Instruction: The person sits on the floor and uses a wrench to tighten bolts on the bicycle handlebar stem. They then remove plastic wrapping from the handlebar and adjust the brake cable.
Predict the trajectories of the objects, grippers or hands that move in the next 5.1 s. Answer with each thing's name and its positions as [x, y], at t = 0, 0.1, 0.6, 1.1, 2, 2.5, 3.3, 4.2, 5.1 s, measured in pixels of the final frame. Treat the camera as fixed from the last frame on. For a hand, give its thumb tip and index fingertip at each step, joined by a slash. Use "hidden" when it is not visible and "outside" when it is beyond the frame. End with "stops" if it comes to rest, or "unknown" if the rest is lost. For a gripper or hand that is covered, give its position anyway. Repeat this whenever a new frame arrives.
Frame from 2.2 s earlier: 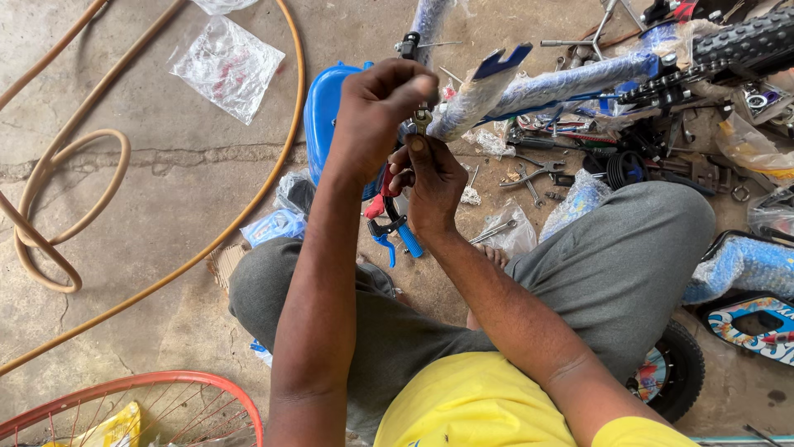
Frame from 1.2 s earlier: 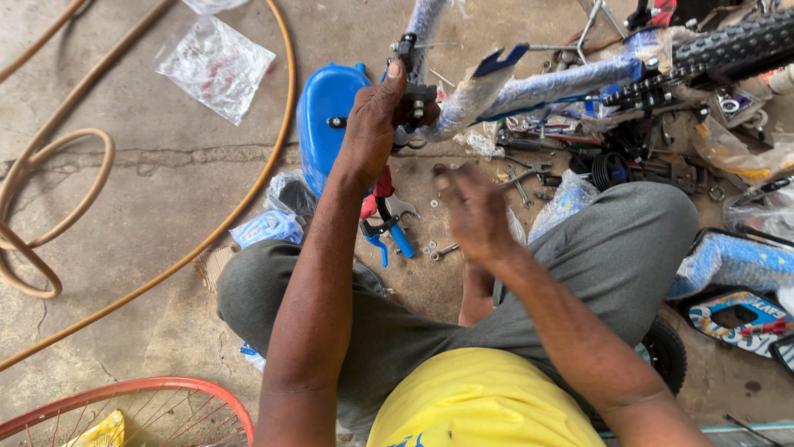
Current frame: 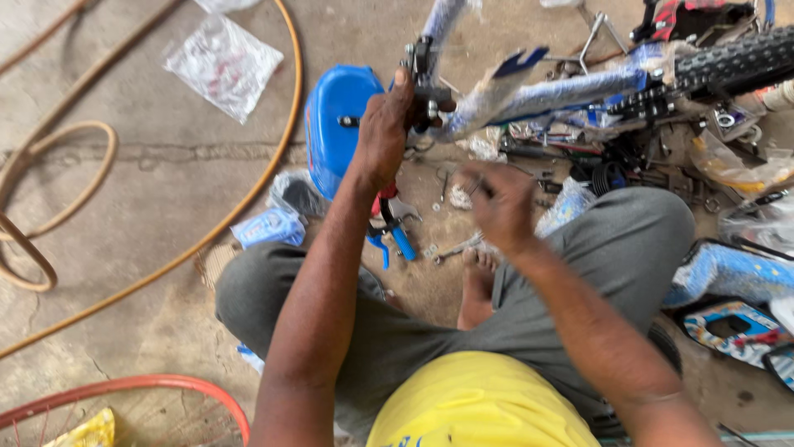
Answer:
small silver combination wrench: [478, 184] [461, 137] [460, 128] [426, 139] [440, 141] [464, 130] [462, 134] [462, 125] [464, 134]
left hand: [399, 76]/[445, 102] [404, 76]/[448, 104] [414, 77]/[447, 110] [415, 79]/[445, 106] [419, 76]/[447, 107] [407, 73]/[447, 110] [418, 78]/[450, 112] [413, 78]/[449, 110] [424, 85]/[453, 115]
right hand: [456, 172]/[458, 165] [474, 149]/[480, 146] [475, 139]/[487, 139] [426, 164]/[408, 176] [450, 154]/[435, 166] [483, 143]/[489, 140] [480, 145]/[487, 156] [473, 132]/[485, 133] [485, 148]/[496, 148]

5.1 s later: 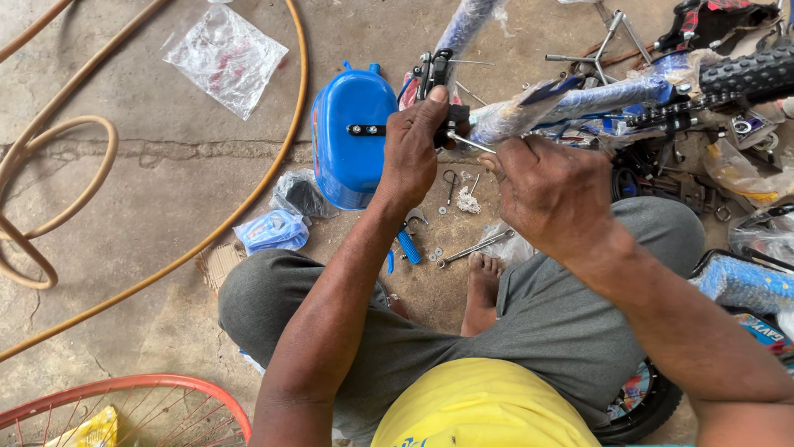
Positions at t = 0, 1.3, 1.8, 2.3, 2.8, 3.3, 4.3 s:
small silver combination wrench: [476, 145] [465, 131] [479, 149] [491, 170] [473, 144] [476, 148] [471, 135]
right hand: [498, 160]/[510, 161] [480, 140]/[489, 137] [497, 157]/[492, 168] [481, 169]/[476, 161] [486, 149]/[488, 150] [486, 156]/[495, 156] [486, 146]/[496, 145]

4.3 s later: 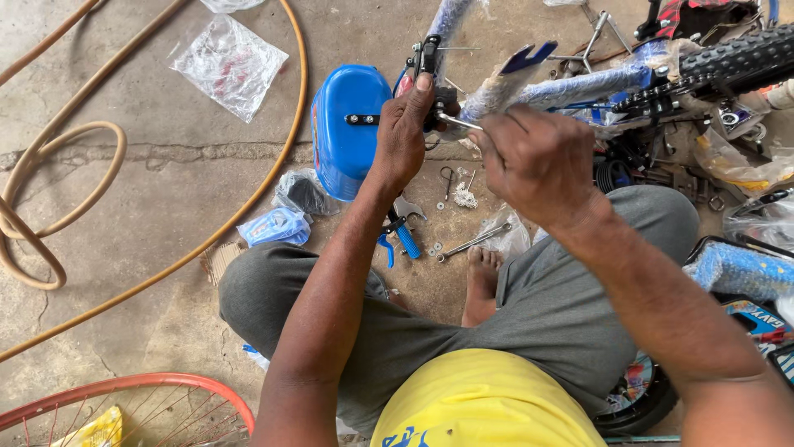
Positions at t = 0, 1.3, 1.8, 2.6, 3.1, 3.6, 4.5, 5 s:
small silver combination wrench: [464, 123] [521, 128] [467, 55] [457, 55] [452, 71] [457, 55] stops
left hand: [422, 79]/[452, 108] [388, 71]/[412, 92] [428, 86]/[417, 94] [415, 79]/[423, 93] [390, 77]/[433, 90] [405, 54]/[445, 75] [415, 60]/[419, 91] [434, 81]/[413, 105]
right hand: [478, 133]/[488, 132] [540, 132]/[537, 144] [488, 48]/[479, 42] [475, 50]/[474, 46] [463, 78]/[453, 63] [467, 66]/[460, 56] stops

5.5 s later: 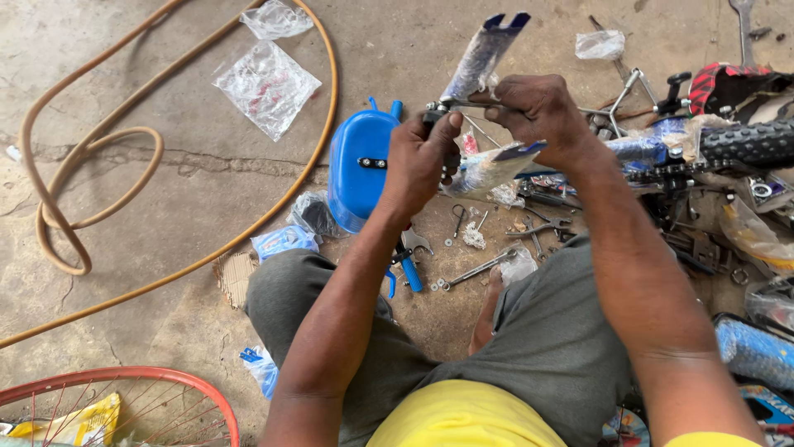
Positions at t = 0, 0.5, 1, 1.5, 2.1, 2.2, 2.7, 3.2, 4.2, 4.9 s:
small silver combination wrench: [476, 104] [476, 98] [476, 92] [483, 100] [464, 102] [472, 103] [488, 92] [486, 95] [485, 107] [488, 101]
left hand: [456, 116]/[454, 139] [459, 118]/[460, 140] [418, 110]/[464, 132] [427, 105]/[461, 133] [449, 108]/[463, 138] [460, 113]/[464, 141] [449, 125]/[460, 137] [442, 156]/[454, 133] [469, 117]/[464, 134] [472, 120]/[465, 139]
right hand: [484, 112]/[475, 106] [452, 113]/[460, 100] [507, 91]/[489, 83] [495, 106]/[485, 97] [505, 102]/[485, 96] [494, 102]/[470, 95] [495, 96]/[483, 82] [506, 91]/[505, 85] [505, 114]/[499, 109] [469, 99]/[469, 89]

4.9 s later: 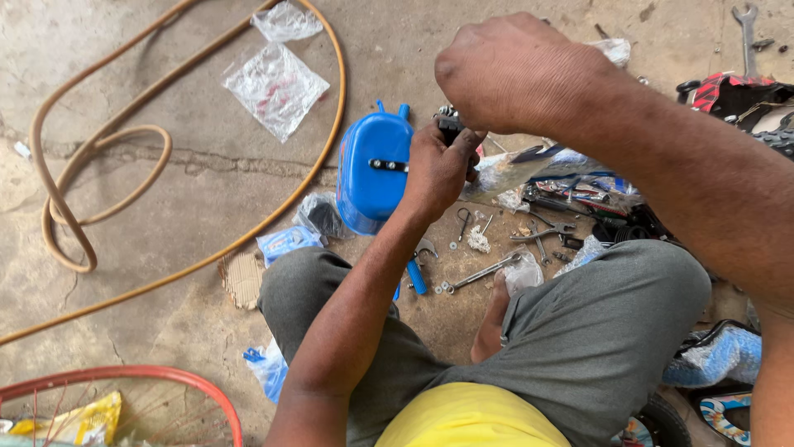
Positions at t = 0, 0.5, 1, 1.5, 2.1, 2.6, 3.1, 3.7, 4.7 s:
small silver combination wrench: [498, 105] [501, 102] [490, 111] [482, 104] [538, 78] [470, 65] [473, 69] hidden [477, 67]
left hand: [482, 123]/[474, 143] [454, 141]/[464, 136] [480, 125]/[471, 137] [485, 123]/[473, 141] [418, 147]/[429, 150] [420, 161]/[428, 155] [410, 141]/[415, 139] [402, 119]/[406, 114] [491, 171]/[500, 163]
right hand: [481, 102]/[481, 93] [518, 104]/[506, 98] [502, 114]/[495, 108] [525, 105]/[501, 102] [540, 76]/[539, 65] [480, 45]/[474, 41] [495, 46]/[491, 55] [626, 149]/[632, 146] [484, 55]/[465, 33]

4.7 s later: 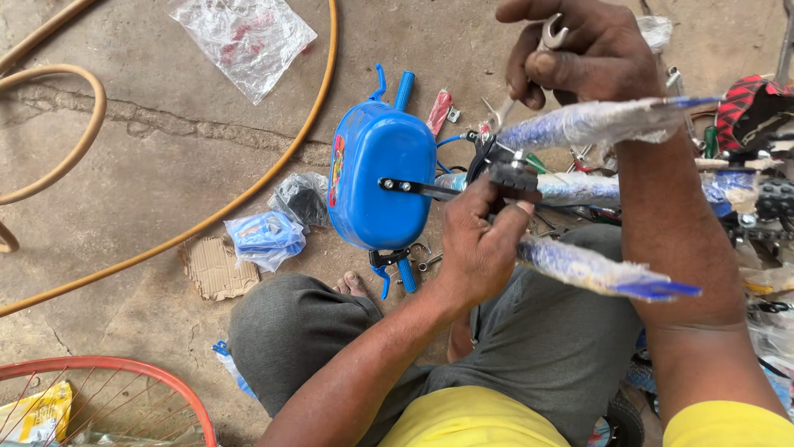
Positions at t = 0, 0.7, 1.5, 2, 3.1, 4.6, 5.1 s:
small silver combination wrench: [526, 75] [538, 78] [531, 100] [502, 81] [515, 97] [472, 103] [506, 67]
left hand: [520, 203]/[531, 193] [514, 206]/[514, 205] [528, 207]/[527, 206] [514, 204]/[521, 206] [517, 213]/[518, 212] [508, 198]/[533, 183] [512, 195]/[537, 188]
right hand: [539, 64]/[517, 25] [560, 65]/[536, 27] [541, 108]/[525, 79] [495, 62]/[472, 39] [529, 77]/[513, 64] [468, 77]/[452, 64] [518, 68]/[504, 17]

